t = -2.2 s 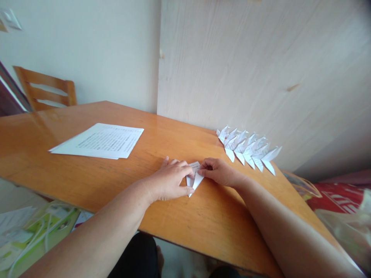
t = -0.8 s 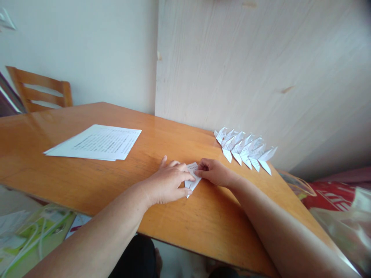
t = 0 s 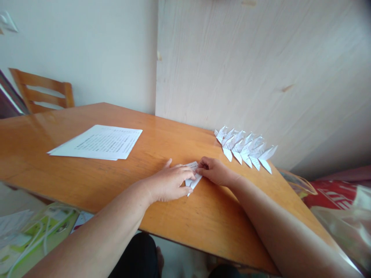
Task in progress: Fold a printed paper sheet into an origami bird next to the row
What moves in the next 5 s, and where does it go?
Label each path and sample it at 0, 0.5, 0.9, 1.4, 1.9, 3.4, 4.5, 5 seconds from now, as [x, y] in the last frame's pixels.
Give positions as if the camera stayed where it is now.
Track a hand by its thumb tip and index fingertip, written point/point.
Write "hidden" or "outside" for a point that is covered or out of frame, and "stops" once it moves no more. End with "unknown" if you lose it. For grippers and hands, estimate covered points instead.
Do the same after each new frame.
right hand: [199, 171]/[200, 171] [202, 170]/[210, 170] [202, 173]/[210, 173] [200, 177]/[209, 177] [198, 182]/[207, 179] [194, 188]/[203, 184] [193, 187]/[201, 187] [195, 183]/[199, 185]

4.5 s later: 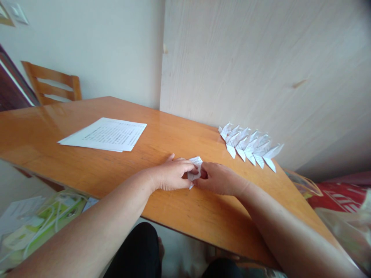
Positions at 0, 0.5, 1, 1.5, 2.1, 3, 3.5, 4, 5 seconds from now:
folded printed white paper: [195, 169] [195, 170] [195, 169] [194, 169] [195, 168] [195, 171] [195, 169] [194, 182] [196, 264]
left hand: [194, 185]/[201, 177] [193, 184]/[201, 177] [190, 184]/[201, 178] [191, 183]/[201, 177] [189, 184]/[201, 177] [191, 177]/[201, 177] [197, 186]/[198, 181] [211, 242]/[207, 190] outside
right hand: [195, 180]/[203, 181] [197, 177]/[201, 180] [197, 178]/[198, 176] [197, 179]/[199, 179] [195, 181]/[197, 177] [200, 168]/[202, 178] [203, 167]/[204, 175] [204, 166]/[207, 176] outside/[189, 277]

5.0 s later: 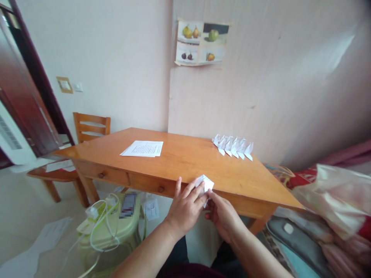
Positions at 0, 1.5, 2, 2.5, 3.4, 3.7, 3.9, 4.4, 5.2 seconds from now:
folded printed white paper: [205, 186] [189, 198] [188, 202] [191, 204] [191, 193] [188, 192] [184, 189] [182, 184] [195, 193]
left hand: [206, 203]/[211, 194] [190, 196]/[191, 189] [189, 195]/[190, 189] [192, 198]/[195, 191] [195, 187]/[192, 183] [191, 185]/[190, 187] [188, 182]/[185, 182] [184, 177]/[181, 173] [196, 191]/[196, 186]
right hand: [210, 191]/[204, 195] [189, 208]/[186, 214] [196, 202]/[197, 206] [205, 197]/[203, 205] [191, 200]/[188, 206] [187, 205]/[188, 213] [186, 207]/[189, 217] [186, 208]/[189, 218] [192, 207]/[189, 209]

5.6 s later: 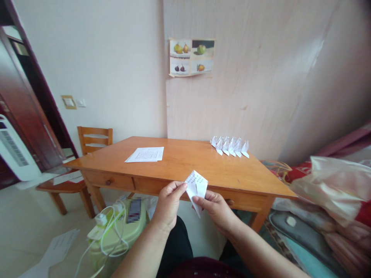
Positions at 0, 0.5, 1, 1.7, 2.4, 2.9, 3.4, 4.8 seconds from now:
folded printed white paper: [197, 188] [196, 189] [200, 186] [205, 176] [205, 177] [204, 176] stops
left hand: [188, 184]/[188, 186] [192, 187]/[192, 190] [198, 185]/[197, 184] [196, 181]/[203, 180] [200, 184]/[201, 184] [200, 184]/[200, 184] [200, 180]/[199, 183] [200, 179]/[197, 181]
right hand: [195, 197]/[193, 201] [195, 199]/[192, 202] [205, 186]/[208, 187] [213, 180]/[210, 181] [212, 186]/[212, 186] [211, 184]/[211, 186] [211, 181]/[212, 185] [211, 180]/[213, 182]

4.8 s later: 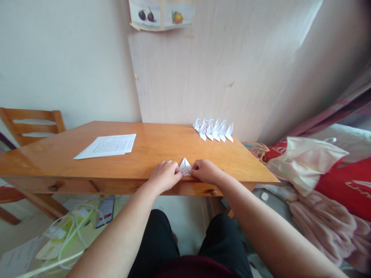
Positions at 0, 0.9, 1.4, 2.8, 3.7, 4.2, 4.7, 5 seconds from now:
left hand: [180, 173]/[176, 176] [185, 172]/[185, 171] [187, 173]/[185, 171] [183, 176]/[187, 174] [176, 178]/[185, 176] [179, 176]/[183, 172] [179, 176]/[187, 174] [180, 177]/[188, 175]
right hand: [193, 173]/[195, 175] [191, 174]/[194, 174] [193, 174]/[195, 172] [186, 178]/[186, 179] [180, 178]/[185, 178] [183, 178]/[187, 178] unknown

